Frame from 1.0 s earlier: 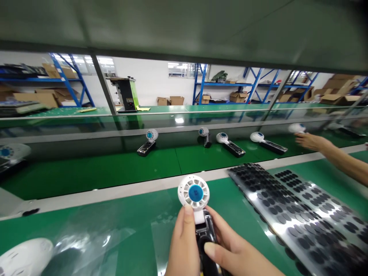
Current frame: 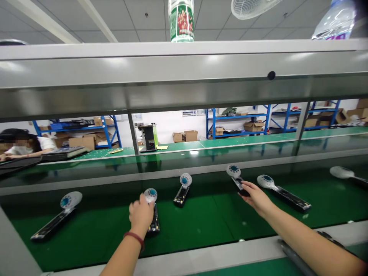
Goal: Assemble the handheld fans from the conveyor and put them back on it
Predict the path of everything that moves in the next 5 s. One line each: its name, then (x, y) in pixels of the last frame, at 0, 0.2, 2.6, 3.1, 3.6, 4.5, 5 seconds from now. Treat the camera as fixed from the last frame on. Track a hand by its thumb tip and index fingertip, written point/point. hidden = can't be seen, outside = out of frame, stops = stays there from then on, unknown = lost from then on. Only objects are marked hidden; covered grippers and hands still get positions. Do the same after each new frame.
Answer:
white and black handheld fan: (152, 211) (305, 231) stops
white and black handheld fan: (238, 180) (230, 212) hidden outside outside outside hidden
left hand: (158, 195)/(152, 191) (202, 192)/(200, 191) outside outside outside outside outside
right hand: (240, 184)/(239, 183) (248, 227)/(243, 222) unknown

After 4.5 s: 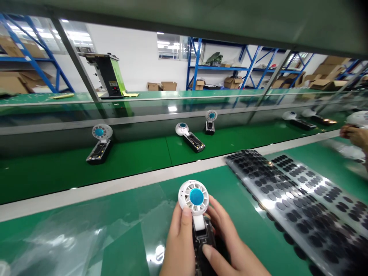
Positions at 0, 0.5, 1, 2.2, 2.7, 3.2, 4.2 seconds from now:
white and black handheld fan: (200, 228) (202, 235) (170, 162) (113, 152) stops
white and black handheld fan: (210, 122) (210, 122) (220, 118) (185, 242) (187, 239) (185, 232) (185, 227)
left hand: (184, 202)/(190, 197) (178, 199)/(182, 192) (165, 150)/(157, 150) (171, 201)/(184, 208) (177, 206)/(184, 205) (178, 208)/(183, 202) (174, 213)/(182, 207)

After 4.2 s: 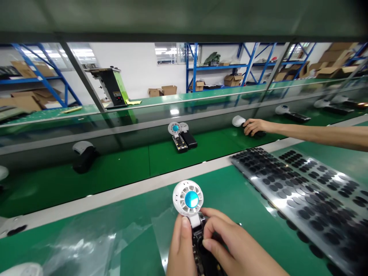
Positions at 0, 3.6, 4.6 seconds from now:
white and black handheld fan: (196, 228) (188, 138) (188, 138)
white and black handheld fan: (187, 135) (207, 245) (206, 240)
left hand: (184, 215)/(192, 209) (183, 200)/(217, 227) (185, 204)/(202, 202)
right hand: (212, 243)/(210, 248) outside (220, 251)/(221, 263)

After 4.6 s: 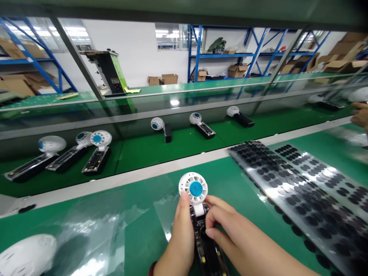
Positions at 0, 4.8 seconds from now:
white and black handheld fan: (201, 221) (246, 99)
right hand: (213, 229)/(213, 238) (201, 181)/(196, 181)

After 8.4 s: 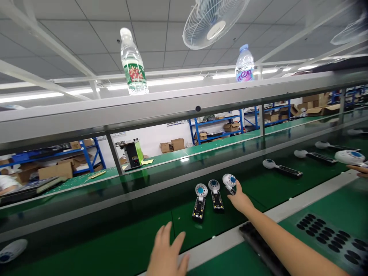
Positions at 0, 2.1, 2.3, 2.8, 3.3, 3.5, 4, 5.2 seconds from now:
white and black handheld fan: (231, 186) outside stops
white and black handheld fan: (200, 202) outside outside outside outside outside outside outside
left hand: (185, 248)/(182, 234) outside outside outside outside outside outside outside
right hand: (229, 194)/(232, 192) outside outside outside outside outside outside outside

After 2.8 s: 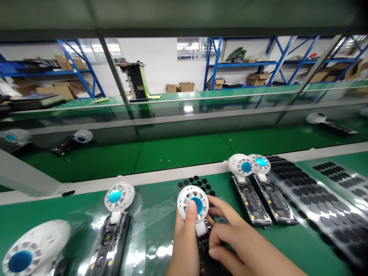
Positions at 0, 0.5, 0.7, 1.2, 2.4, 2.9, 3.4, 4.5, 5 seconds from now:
white and black handheld fan: (248, 189) (248, 189) (248, 189) (248, 189) (248, 189) (248, 189) (260, 191) (184, 187) (185, 188)
white and black handheld fan: (201, 230) (201, 229) (201, 229) (201, 229) (191, 238) (229, 110) stops
clear sheet of black round stickers: (206, 207) (206, 207) (206, 207) (206, 207) (206, 207) (206, 207) (207, 207) (213, 201) (213, 201)
left hand: (190, 199)/(201, 201) (191, 199)/(202, 201) (192, 198)/(202, 201) (191, 199)/(202, 201) (178, 191)/(189, 187) unknown
right hand: (215, 248)/(211, 259) (218, 252)/(211, 261) (218, 252)/(212, 261) (218, 254)/(212, 262) (217, 249)/(195, 198) (199, 132)/(199, 129) (236, 162)/(237, 157) (197, 182)/(198, 185) (205, 179)/(197, 180)

